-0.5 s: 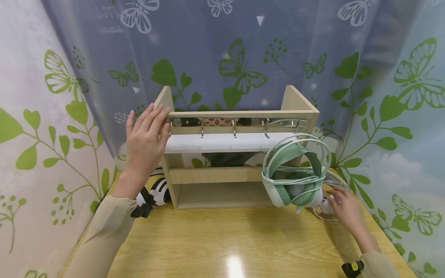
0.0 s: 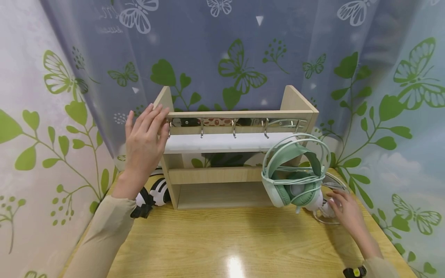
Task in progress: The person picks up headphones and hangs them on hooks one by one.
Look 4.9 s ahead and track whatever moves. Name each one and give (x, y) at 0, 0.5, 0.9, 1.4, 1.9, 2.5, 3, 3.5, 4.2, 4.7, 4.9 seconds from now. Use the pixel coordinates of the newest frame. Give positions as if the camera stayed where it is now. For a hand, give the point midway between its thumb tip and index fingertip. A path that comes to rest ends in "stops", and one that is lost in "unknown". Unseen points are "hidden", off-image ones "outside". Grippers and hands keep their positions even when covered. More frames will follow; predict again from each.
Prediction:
white headphones with wrapped gray cable: (326, 199) (325, 201) (324, 203) (324, 204) (324, 206) (324, 209) (324, 211) (324, 214) (326, 217) stops
right hand: (323, 195) (324, 198) (324, 201) (324, 203) (324, 206) (324, 207) (324, 210) (326, 213) (328, 218) (328, 217) (329, 211)

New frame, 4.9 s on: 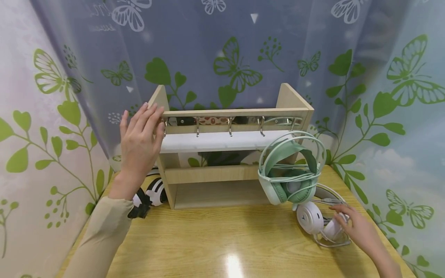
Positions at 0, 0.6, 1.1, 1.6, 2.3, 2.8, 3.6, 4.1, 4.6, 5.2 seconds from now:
white headphones with wrapped gray cable: (323, 215) (323, 215) (323, 215) (323, 215) (323, 214) (325, 216) (327, 217) (335, 219) (343, 221) (347, 223)
right hand: (325, 207) (335, 183) (340, 178) (339, 187) (336, 192) (337, 198) (345, 194) (354, 196) (364, 191) (362, 190)

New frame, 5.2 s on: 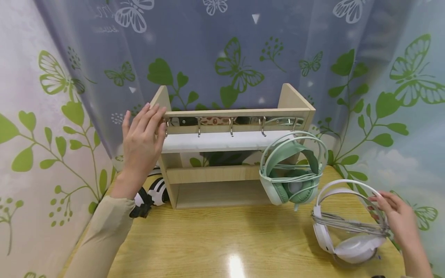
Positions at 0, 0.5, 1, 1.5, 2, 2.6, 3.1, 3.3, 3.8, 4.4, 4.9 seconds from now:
white headphones with wrapped gray cable: (349, 224) (351, 226) (356, 227) (357, 227) (354, 223) (343, 220) (330, 217) (325, 215) (314, 214) (302, 215) (293, 215)
right hand: (364, 191) (368, 193) (373, 190) (377, 189) (376, 185) (365, 182) (350, 180) (346, 178) (334, 177) (322, 176) (314, 176)

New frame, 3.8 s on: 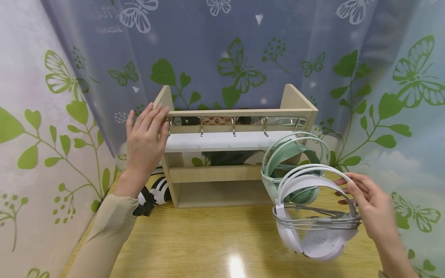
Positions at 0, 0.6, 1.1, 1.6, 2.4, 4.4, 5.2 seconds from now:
white headphones with wrapped gray cable: (316, 215) (304, 216) (295, 215) (282, 214) (269, 210) (247, 196) (240, 187)
right hand: (336, 177) (324, 177) (316, 177) (303, 175) (289, 172) (268, 158) (263, 148)

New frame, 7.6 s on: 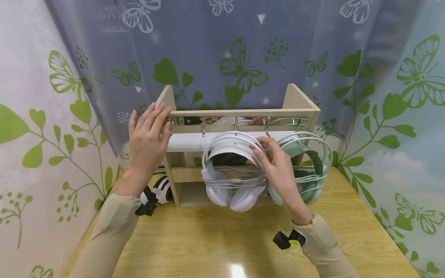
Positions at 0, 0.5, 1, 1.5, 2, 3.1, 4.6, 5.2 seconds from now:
right hand: (253, 144) (252, 144) (252, 144) (252, 146) (254, 145) (262, 146) (292, 115) (290, 115)

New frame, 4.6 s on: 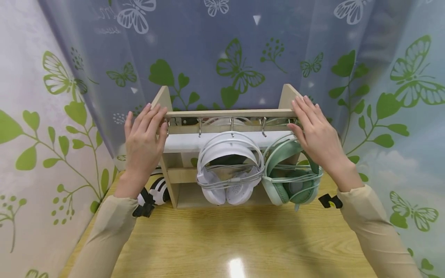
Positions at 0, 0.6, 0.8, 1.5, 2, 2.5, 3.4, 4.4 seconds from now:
left hand: (169, 117) (168, 117) (168, 116) (162, 118) (144, 120) (135, 136) (135, 167) (146, 183)

